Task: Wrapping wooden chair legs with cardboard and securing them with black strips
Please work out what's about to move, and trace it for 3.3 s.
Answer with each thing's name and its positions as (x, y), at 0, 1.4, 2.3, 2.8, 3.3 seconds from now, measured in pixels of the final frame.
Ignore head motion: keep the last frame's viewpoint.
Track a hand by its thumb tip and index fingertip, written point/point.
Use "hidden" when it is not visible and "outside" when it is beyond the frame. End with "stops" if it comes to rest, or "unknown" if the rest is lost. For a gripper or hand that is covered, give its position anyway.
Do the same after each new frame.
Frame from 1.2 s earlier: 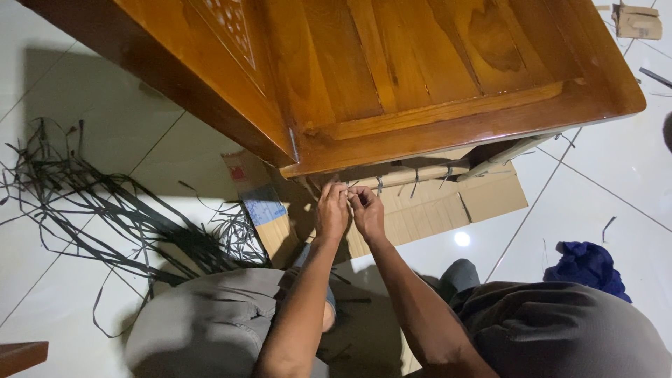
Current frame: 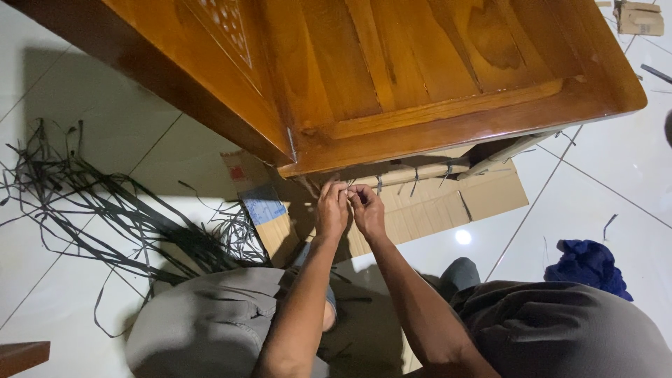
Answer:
short black tying strip: (349, 188) (348, 196) (346, 194) (348, 211) (348, 211)
left hand: (344, 195)/(347, 190) (342, 191)/(344, 187) (336, 197)/(345, 186) (311, 177)/(315, 185) (292, 179)/(284, 170)
right hand: (351, 195)/(348, 192) (352, 205)/(352, 207) (364, 208)/(362, 211) (414, 165)/(440, 149) (391, 177)/(427, 140)

